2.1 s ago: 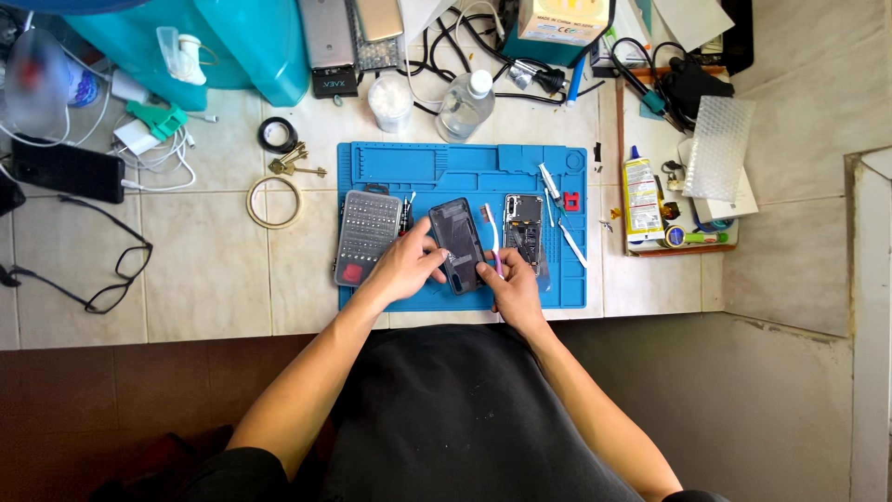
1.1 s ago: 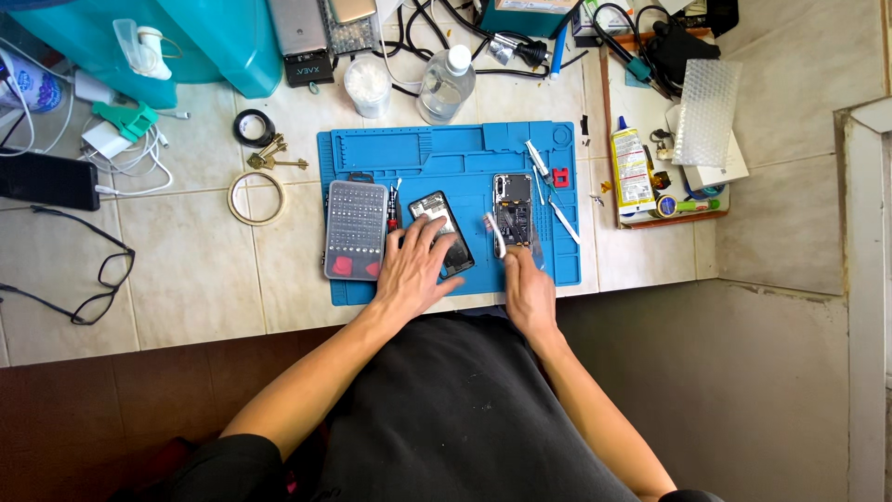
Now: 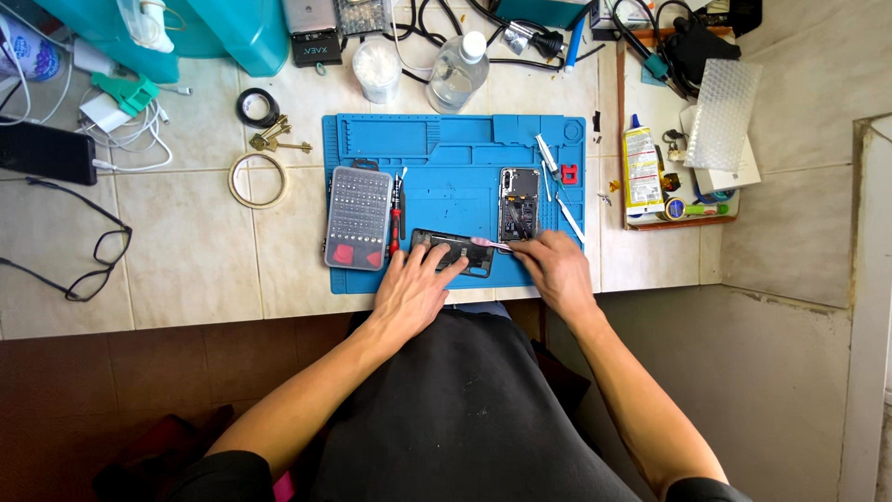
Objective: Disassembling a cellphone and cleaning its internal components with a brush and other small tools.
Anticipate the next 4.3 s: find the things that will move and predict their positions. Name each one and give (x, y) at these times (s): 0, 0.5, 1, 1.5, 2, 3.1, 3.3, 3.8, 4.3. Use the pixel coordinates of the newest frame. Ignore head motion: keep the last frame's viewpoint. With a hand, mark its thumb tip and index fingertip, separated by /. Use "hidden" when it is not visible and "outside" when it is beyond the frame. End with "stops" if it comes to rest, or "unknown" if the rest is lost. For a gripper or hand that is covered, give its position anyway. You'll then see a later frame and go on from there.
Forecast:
pink and white toothbrush: (511, 248) (505, 244) (498, 240) (497, 235) (515, 235) (499, 226) (517, 233) (505, 247) (485, 233)
right hand: (517, 252)/(513, 249) (510, 246)/(506, 244) (503, 242)/(502, 240) (503, 236)/(506, 235) (520, 238)/(523, 237) (501, 229)/(502, 226) (522, 238)/(519, 232) (507, 252)/(500, 236) (493, 239)/(478, 231)

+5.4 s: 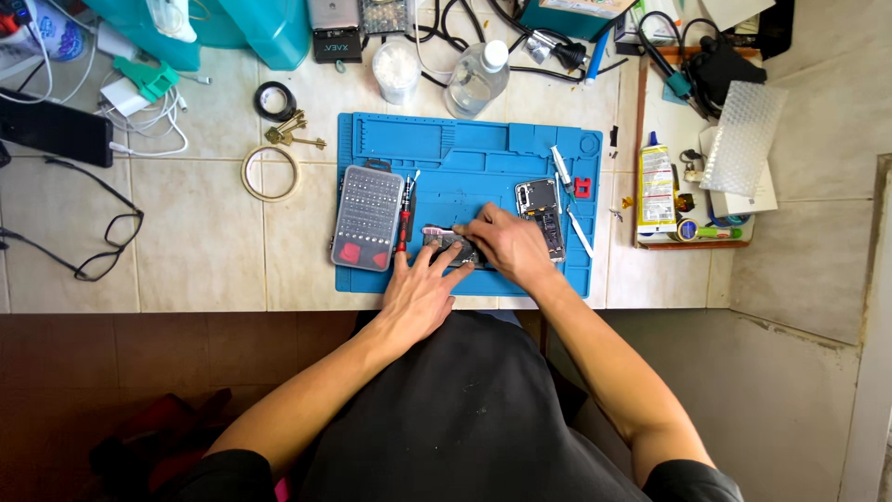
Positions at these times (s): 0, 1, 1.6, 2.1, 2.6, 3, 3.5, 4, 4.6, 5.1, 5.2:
pink and white toothbrush: (461, 234) (506, 237) (525, 240) (540, 249) (537, 251) (538, 249) (539, 275) (504, 270) (510, 272) (505, 275) (467, 269)
left hand: (449, 297)/(471, 266) (450, 299)/(470, 266) (452, 300)/(470, 268) (451, 299)/(470, 267) (451, 299)/(471, 267) (451, 300)/(471, 267) (451, 297)/(471, 266) (448, 296)/(474, 247) (427, 279)/(462, 228) stops
right hand: (467, 234)/(465, 236) (509, 240)/(508, 240) (530, 242)/(526, 243) (546, 252)/(542, 250) (542, 256)/(536, 250) (544, 256)/(537, 248) (541, 279)/(537, 273) (510, 276)/(502, 270) (518, 278)/(510, 272) (513, 282)/(505, 278) (477, 277)/(469, 272)

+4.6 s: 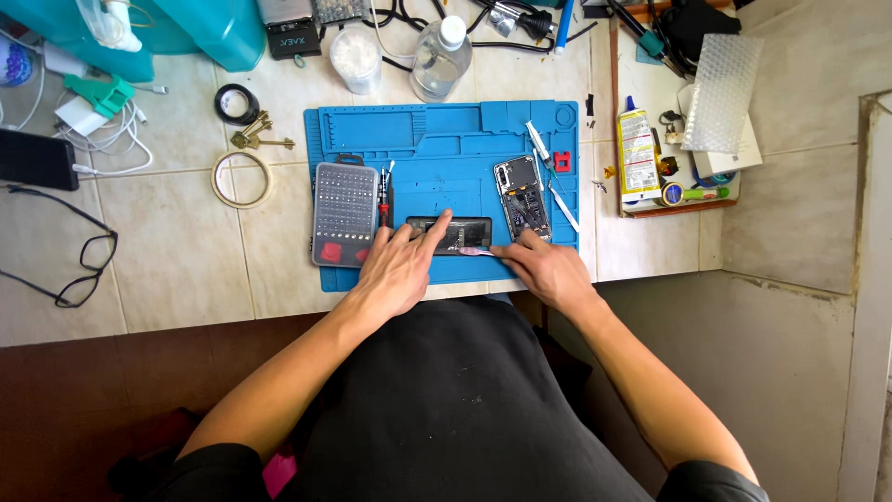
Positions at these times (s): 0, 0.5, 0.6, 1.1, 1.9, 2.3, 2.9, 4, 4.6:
phone back cover, white outside and black inside: (449, 236) (452, 235) (450, 236) (453, 234) (451, 237) (445, 230) (458, 212) (438, 229) (438, 231)
pink and white toothbrush: (498, 254) (492, 258) (454, 255) (444, 252) (526, 254) (462, 216) (496, 211) (512, 235) (486, 239)
left hand: (414, 270)/(444, 215) (411, 266)/(449, 215) (411, 265)/(449, 213) (413, 263)/(451, 211) (418, 263)/(447, 205) (391, 217)/(393, 196) (421, 222)/(422, 223) (435, 259)/(434, 203) (448, 252)/(443, 194)
right hand: (506, 260)/(497, 255) (501, 264)/(493, 261) (464, 263)/(456, 259) (456, 259)/(450, 256) (527, 261)/(528, 249) (457, 254)/(458, 205) (457, 225)/(465, 227) (519, 242)/(511, 238) (489, 259)/(478, 233)

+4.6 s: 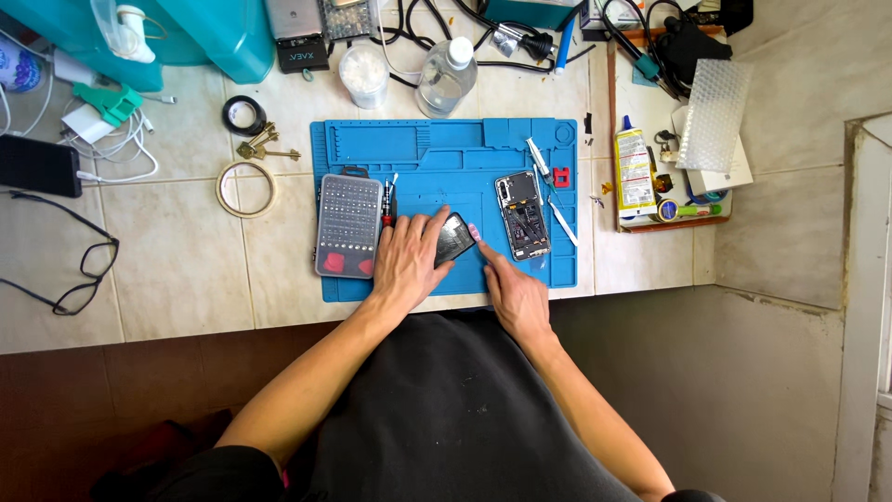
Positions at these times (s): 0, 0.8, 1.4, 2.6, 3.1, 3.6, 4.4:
phone back cover, white outside and black inside: (439, 244) (442, 243) (363, 190) (354, 212) (370, 216) (377, 222) (379, 210)
pink and white toothbrush: (486, 252) (509, 264) (489, 204) (462, 226) (467, 208) (461, 226) (501, 254)
left hand: (449, 264)/(445, 208) (447, 264)/(440, 204) (356, 189)/(319, 139) (333, 220)/(322, 166) (345, 220)/(357, 163) (352, 222)/(381, 169) (351, 209)/(385, 163)
right hand: (490, 272)/(478, 247) (516, 276)/(504, 258) (495, 220)/(489, 206) (466, 242)/(465, 234) (474, 215)/(464, 207) (471, 234)/(462, 230) (512, 271)/(502, 255)

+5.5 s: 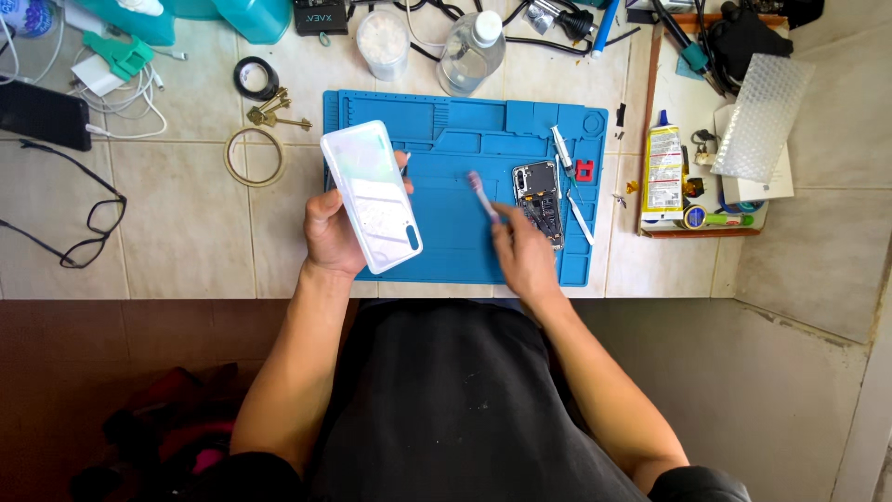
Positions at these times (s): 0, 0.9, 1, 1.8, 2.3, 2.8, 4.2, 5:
phone back cover, white outside and black inside: (372, 197) (341, 194) (345, 193) (351, 183) (377, 186) (392, 182) (451, 183) (449, 167)
pink and white toothbrush: (492, 212) (457, 195) (444, 212) (464, 259) (504, 265) (533, 248) (561, 193) (539, 181)
left hand: (337, 193)/(385, 147) (303, 193)/(353, 139) (309, 194)/(358, 140) (314, 188)/(363, 131) (345, 184)/(390, 135) (360, 182)/(403, 133) (401, 191)/(412, 164) (398, 185)/(408, 173)
right hand: (497, 230)/(489, 209) (469, 205)/(452, 192) (452, 220)/(439, 216) (465, 261)/(451, 254) (506, 276)/(495, 267) (541, 262)/(530, 245) (509, 200)/(509, 200) (508, 186)/(498, 191)

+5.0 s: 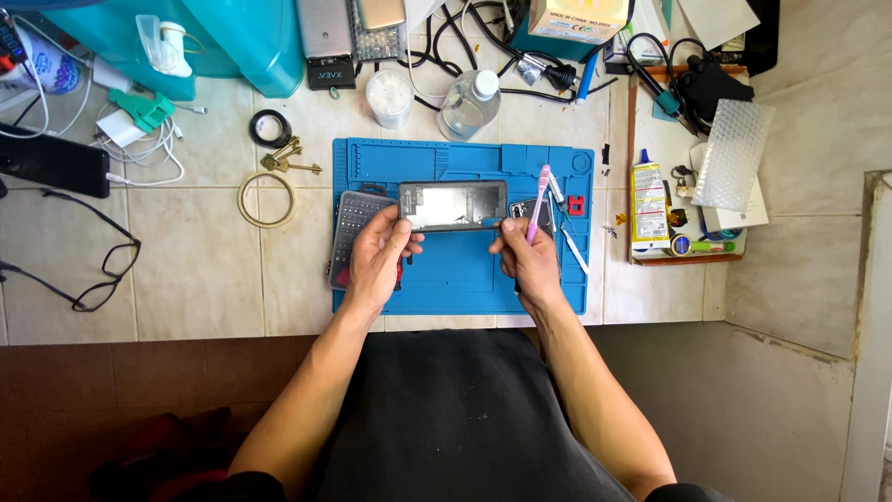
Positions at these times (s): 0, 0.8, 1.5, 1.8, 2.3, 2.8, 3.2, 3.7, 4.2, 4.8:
phone back cover, white outside and black inside: (453, 205) (451, 168) stops
pink and white toothbrush: (535, 216) (515, 188) (536, 203) (486, 235) (463, 226) (465, 228) (491, 230) (508, 227) (502, 228) (496, 229)
opened phone body with exposed components: (534, 220) (534, 220) (534, 220) (534, 220) (549, 235) (549, 238) (546, 238) (545, 237) (544, 239) (543, 244)
left hand: (405, 223)/(413, 212) (410, 235)/(424, 270) (407, 224)/(432, 255) (468, 279)/(472, 261) (469, 269)/(462, 263) (482, 258)/(483, 268) (502, 268)/(503, 270) (521, 266)/(516, 263) stops
right hand: (507, 221)/(498, 226) (499, 178)/(484, 186) (505, 199)/(493, 206) (466, 229)/(447, 235) (540, 249)/(526, 280) (552, 240)/(543, 249) (560, 248)/(563, 246) (549, 249)/(559, 245) (545, 253)/(559, 245) (551, 251)/(550, 246)

